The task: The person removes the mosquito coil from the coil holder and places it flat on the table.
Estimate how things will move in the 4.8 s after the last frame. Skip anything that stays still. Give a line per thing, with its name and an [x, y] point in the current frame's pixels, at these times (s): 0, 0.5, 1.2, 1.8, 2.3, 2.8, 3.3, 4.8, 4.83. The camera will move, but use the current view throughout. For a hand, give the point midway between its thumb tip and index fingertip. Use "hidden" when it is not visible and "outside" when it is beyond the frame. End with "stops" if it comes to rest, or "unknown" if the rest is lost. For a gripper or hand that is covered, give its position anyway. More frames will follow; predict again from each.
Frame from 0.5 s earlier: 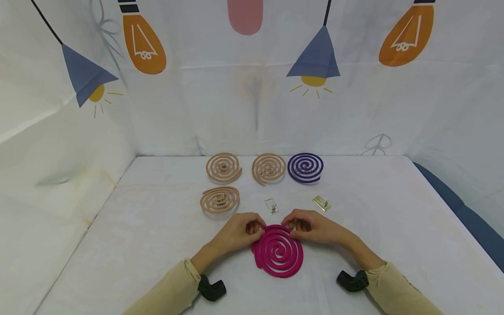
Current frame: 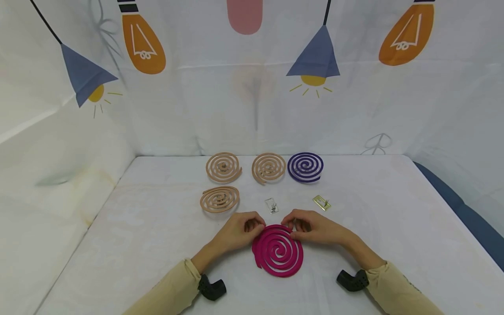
left hand: [265, 231] [265, 230] [264, 227] [258, 218] [247, 206] [229, 193] [218, 187] [201, 187] [201, 187]
right hand: [288, 234] [289, 230] [287, 227] [276, 224] [268, 217] [259, 211] [249, 207] [237, 194] [237, 194]

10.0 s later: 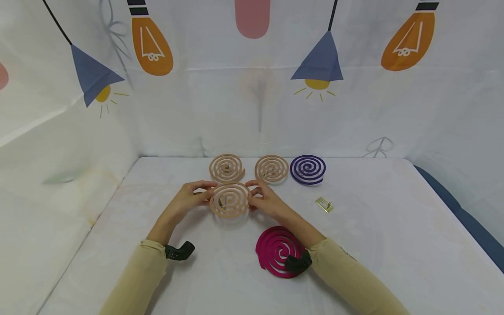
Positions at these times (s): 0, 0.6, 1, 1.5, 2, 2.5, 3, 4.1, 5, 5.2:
tan mosquito coil: [230, 200] [233, 201] [235, 202] [238, 205] [241, 205] [242, 206] [243, 206] [253, 213] [263, 221] [265, 223]
left hand: [214, 190] [217, 191] [220, 193] [223, 194] [225, 195] [227, 196] [227, 197] [238, 202] [248, 209] [250, 211]
right hand: [246, 193] [249, 194] [251, 194] [255, 198] [257, 200] [259, 200] [259, 200] [269, 202] [277, 210] [279, 211]

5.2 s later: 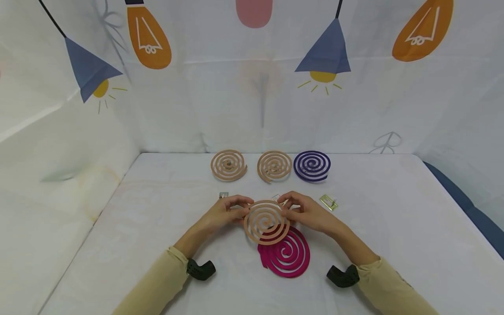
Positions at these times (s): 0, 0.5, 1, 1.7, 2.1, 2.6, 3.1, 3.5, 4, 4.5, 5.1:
tan mosquito coil: [267, 222] [273, 229] [279, 237] [282, 242] [282, 243] [282, 243] [283, 244] stops
left hand: [251, 209] [258, 215] [263, 223] [266, 227] [267, 227] [267, 228] [267, 228] [268, 229] stops
right hand: [281, 210] [287, 216] [292, 222] [295, 226] [295, 226] [293, 226] stops

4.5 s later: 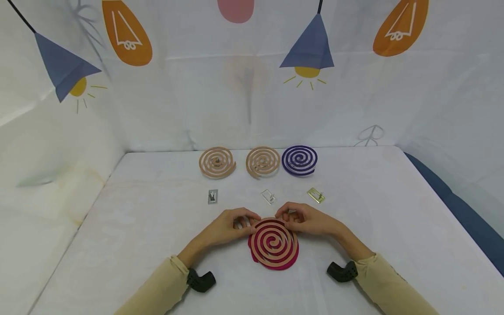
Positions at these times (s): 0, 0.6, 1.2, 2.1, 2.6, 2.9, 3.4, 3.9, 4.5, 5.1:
left hand: [258, 228] [258, 229] [259, 228] [258, 224] [260, 215] [266, 207] [272, 189] [277, 174] [284, 161] [287, 154]
right hand: [282, 225] [282, 225] [282, 225] [282, 221] [281, 217] [287, 205] [299, 188] [306, 175] [316, 163] [323, 162]

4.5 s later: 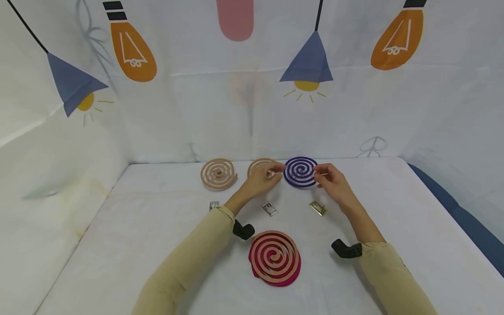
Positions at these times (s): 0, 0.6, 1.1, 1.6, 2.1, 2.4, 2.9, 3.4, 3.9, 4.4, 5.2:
left hand: [284, 172] [288, 165] [290, 162] [289, 162] [291, 163] [291, 163] [291, 162] [292, 161] [291, 160] [290, 160] [285, 162]

